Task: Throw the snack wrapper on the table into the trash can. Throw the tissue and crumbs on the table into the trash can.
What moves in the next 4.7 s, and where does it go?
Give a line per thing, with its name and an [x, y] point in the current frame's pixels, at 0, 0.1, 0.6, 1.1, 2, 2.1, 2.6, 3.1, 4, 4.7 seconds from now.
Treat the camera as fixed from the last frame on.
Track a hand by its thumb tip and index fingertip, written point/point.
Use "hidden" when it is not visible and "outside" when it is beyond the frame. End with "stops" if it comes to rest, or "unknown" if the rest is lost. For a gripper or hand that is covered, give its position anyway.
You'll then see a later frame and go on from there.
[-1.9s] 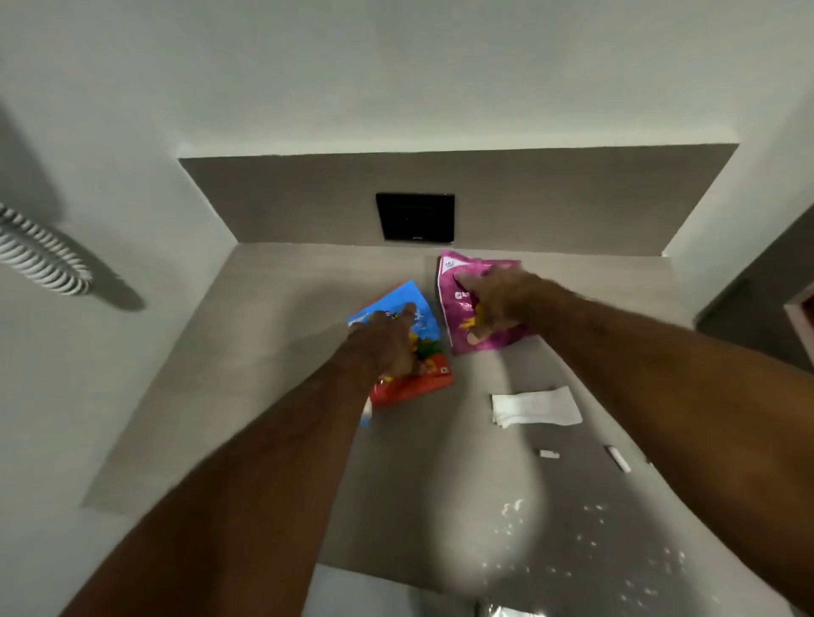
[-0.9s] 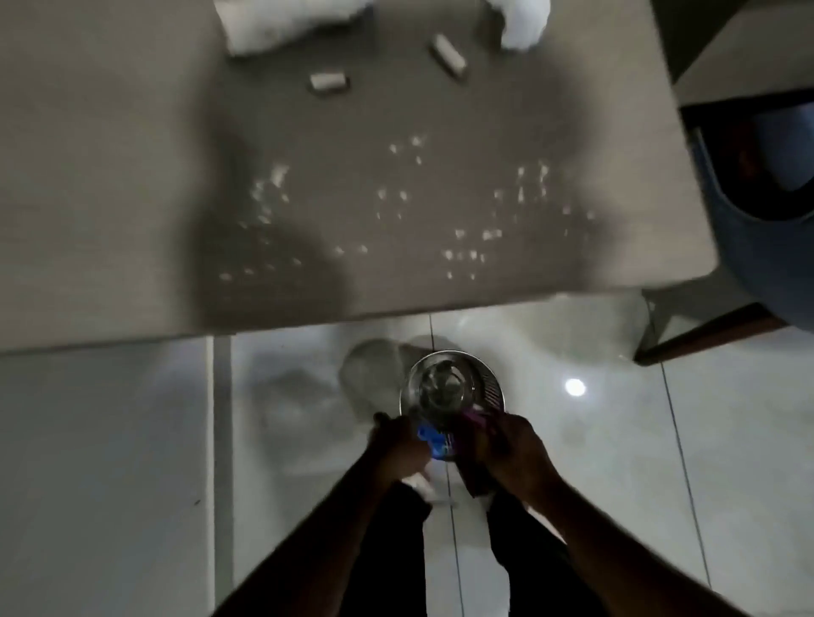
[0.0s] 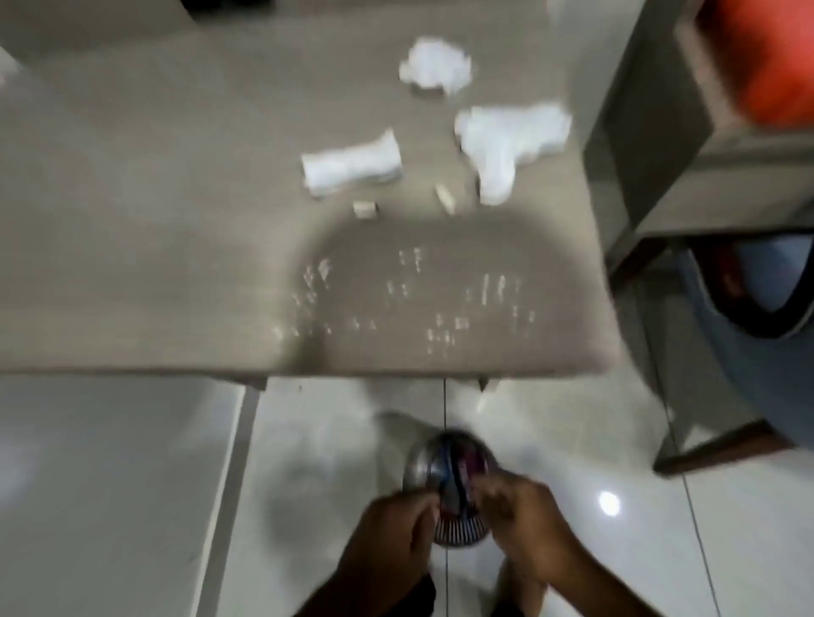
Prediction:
folded white tissue: [351, 164] [351, 164] [386, 145] [444, 75] [428, 456] hidden hidden hidden hidden hidden
L-shaped white tissue: [509, 141] [509, 141] [476, 144] [484, 129] [472, 464] [475, 479] stops
crumpled white tissue: [435, 65] [435, 65] [435, 65] [455, 77] hidden hidden hidden hidden hidden hidden
left hand: [437, 513]/[446, 499] [441, 518]/[449, 491] [322, 154]/[383, 111] [420, 67]/[442, 69] [452, 489]/[448, 454] [438, 477]/[441, 453] [303, 192]/[313, 201] [349, 192]/[372, 190] [442, 467]/[449, 445] [622, 5]/outside
right hand: [480, 502]/[464, 491] [478, 516]/[463, 514] [491, 148]/[484, 146] [499, 114]/[488, 106] [462, 496]/[459, 475] [470, 491]/[459, 481] [387, 218]/[386, 236] [443, 193]/[432, 185] [474, 485]/[478, 469] outside

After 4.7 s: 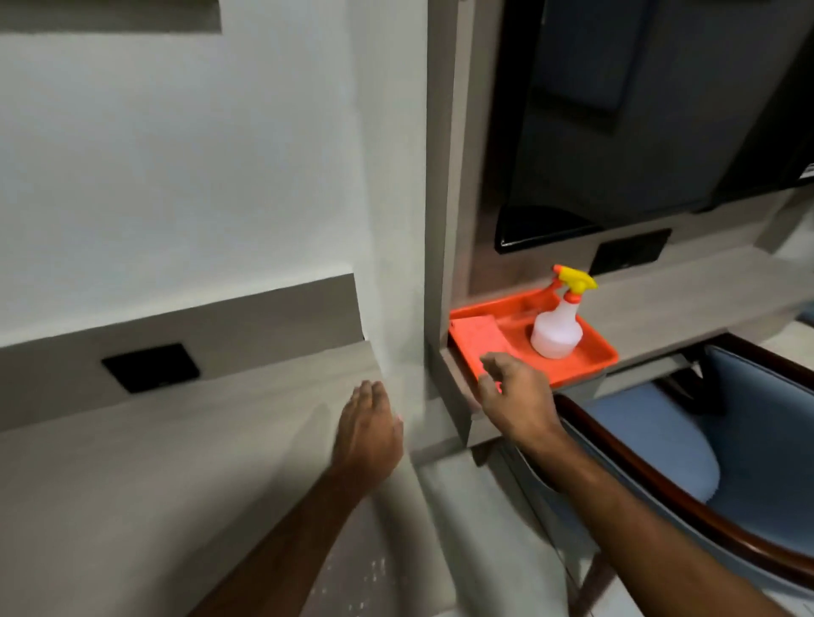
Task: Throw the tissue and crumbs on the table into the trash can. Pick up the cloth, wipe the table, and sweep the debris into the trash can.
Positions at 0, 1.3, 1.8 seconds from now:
coral red cloth: [481, 341] [518, 593] outside
left hand: [398, 414]/[374, 379] outside outside
right hand: [484, 381]/[478, 368] [506, 575]/[514, 570] outside

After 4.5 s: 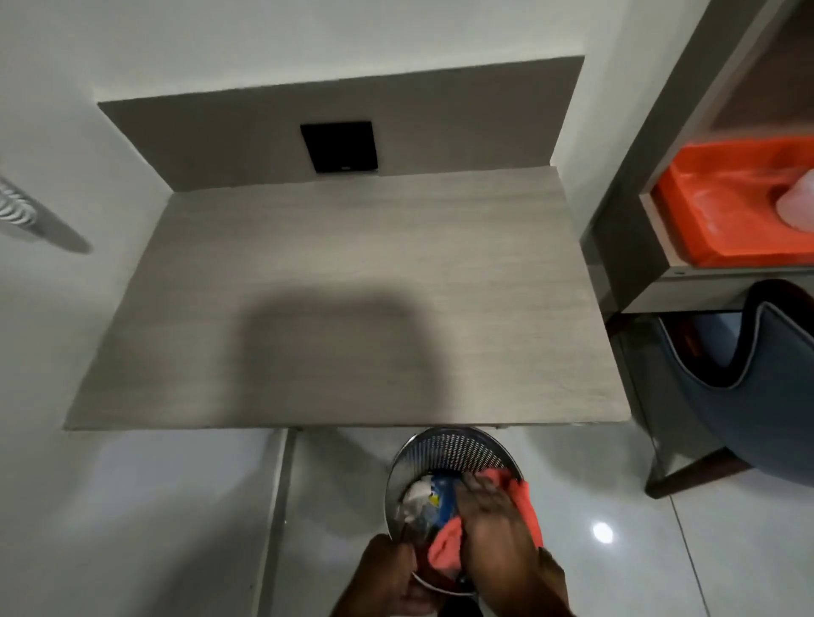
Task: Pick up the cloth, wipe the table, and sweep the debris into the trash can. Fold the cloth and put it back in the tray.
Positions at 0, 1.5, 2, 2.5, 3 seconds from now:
coral red cloth: [490, 519] [746, 528] outside [797, 161] [735, 178]
metal mesh trash can: [454, 506] [640, 591] hidden hidden hidden
left hand: [421, 554]/[427, 571] [748, 533]/[761, 499] outside [773, 121]/[775, 123] [709, 138]/[715, 114]
right hand: [461, 560]/[459, 525] [683, 596]/[800, 509] outside [813, 176]/outside [755, 199]/[779, 182]

